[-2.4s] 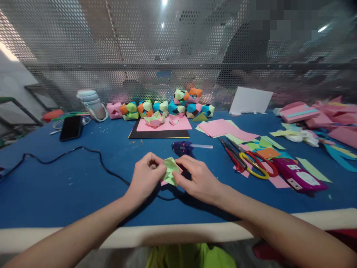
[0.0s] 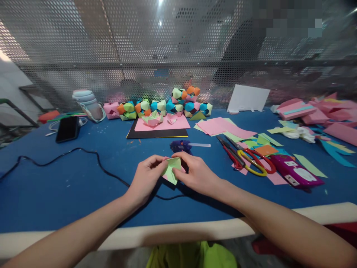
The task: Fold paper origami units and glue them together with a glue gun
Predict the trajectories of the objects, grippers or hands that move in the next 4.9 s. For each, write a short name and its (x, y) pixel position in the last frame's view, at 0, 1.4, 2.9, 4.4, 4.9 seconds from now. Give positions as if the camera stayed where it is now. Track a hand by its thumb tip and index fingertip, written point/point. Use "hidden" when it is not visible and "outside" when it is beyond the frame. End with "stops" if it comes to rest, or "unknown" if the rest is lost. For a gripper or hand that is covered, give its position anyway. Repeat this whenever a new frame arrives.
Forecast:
green and pink origami unit: (172, 170) (161, 163) (158, 165) stops
blue hot glue gun: (181, 147) (184, 145) (178, 164) (180, 162) (181, 160)
left hand: (171, 162)/(171, 163) (162, 157)/(160, 158) (158, 159)/(156, 160) stops
right hand: (175, 168)/(170, 161) (184, 155)/(181, 154) (179, 169)/(180, 171) stops

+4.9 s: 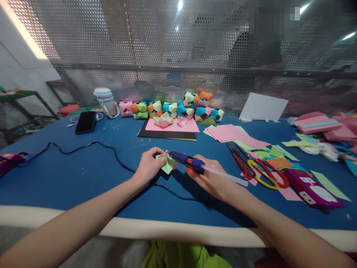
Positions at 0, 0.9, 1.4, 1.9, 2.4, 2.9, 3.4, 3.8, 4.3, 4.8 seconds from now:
green and pink origami unit: (167, 163) (169, 161) (176, 167) (180, 175) (180, 172) (181, 176) (181, 176) (181, 167) (178, 167) (179, 171)
blue hot glue gun: (190, 162) (194, 149) stops
left hand: (168, 157)/(165, 158) (170, 158)/(165, 156) (177, 163)/(172, 161) (183, 167)/(178, 166) (179, 163)/(176, 165) (180, 166)/(179, 167) (181, 166)/(179, 169) (175, 166)/(174, 168) (174, 166)/(170, 167) (181, 161)/(178, 166)
right hand: (188, 168)/(190, 170) (192, 153)/(193, 156) (193, 164)/(194, 169) (184, 165)/(185, 167) (185, 165)/(182, 166) (184, 166)/(187, 165) (183, 165)/(183, 168) (182, 169)/(181, 168) (186, 162)/(187, 168) (184, 164)/(185, 171)

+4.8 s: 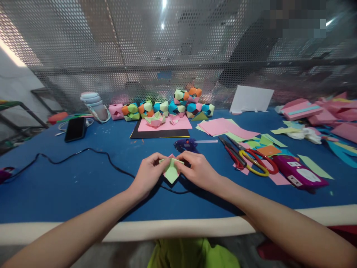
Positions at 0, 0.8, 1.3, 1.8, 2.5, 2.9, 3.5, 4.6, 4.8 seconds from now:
green and pink origami unit: (172, 169) (164, 161) (162, 160) (162, 162) stops
blue hot glue gun: (186, 145) (187, 146) (184, 152) (183, 157) stops
left hand: (173, 159)/(171, 165) (165, 154)/(162, 155) (162, 153)/(160, 156) (162, 154)/(161, 157) stops
right hand: (176, 162)/(178, 169) (186, 153)/(190, 155) (179, 158)/(182, 160) (178, 164)/(181, 165) (178, 164)/(183, 167) stops

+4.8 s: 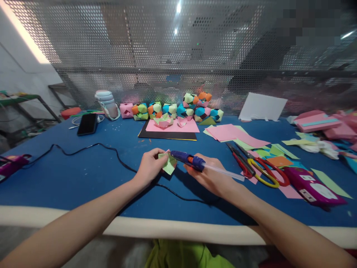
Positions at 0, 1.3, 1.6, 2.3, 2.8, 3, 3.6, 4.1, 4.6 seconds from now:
green and pink origami unit: (169, 163) (169, 161) (174, 164) (182, 170) (180, 169) (180, 170) (182, 175) stops
blue hot glue gun: (190, 161) (196, 148) stops
left hand: (169, 156)/(168, 158) (171, 153)/(168, 154) (175, 157)/(173, 158) (182, 162)/(179, 163) (180, 161)/(178, 163) (180, 162)/(177, 163) (181, 164)/(180, 168) (180, 167)/(180, 172) (185, 166)/(180, 169)
right hand: (187, 166)/(192, 169) (195, 154)/(203, 159) (196, 161)/(202, 170) (185, 163)/(185, 164) (186, 164)/(183, 163) (189, 165)/(183, 167) (184, 163)/(186, 167) (184, 169)/(184, 172) (187, 164)/(184, 170)

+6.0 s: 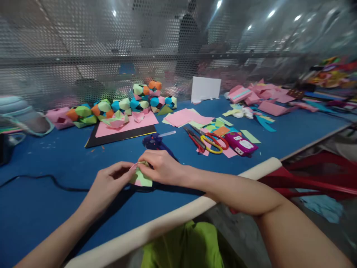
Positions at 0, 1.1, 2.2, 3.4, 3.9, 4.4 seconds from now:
green and pink origami unit: (142, 176) (145, 182) (131, 167) (135, 177) (168, 89) (161, 112)
left hand: (138, 169)/(137, 171) (143, 175)/(143, 177) (126, 163)/(123, 166) (131, 170)/(135, 173) (124, 138)/(124, 141) (138, 114)/(135, 113)
right hand: (139, 165)/(139, 168) (143, 170)/(145, 174) (139, 165)/(139, 172) (138, 170)/(133, 173) (170, 90)/(164, 88) (160, 112)/(160, 109)

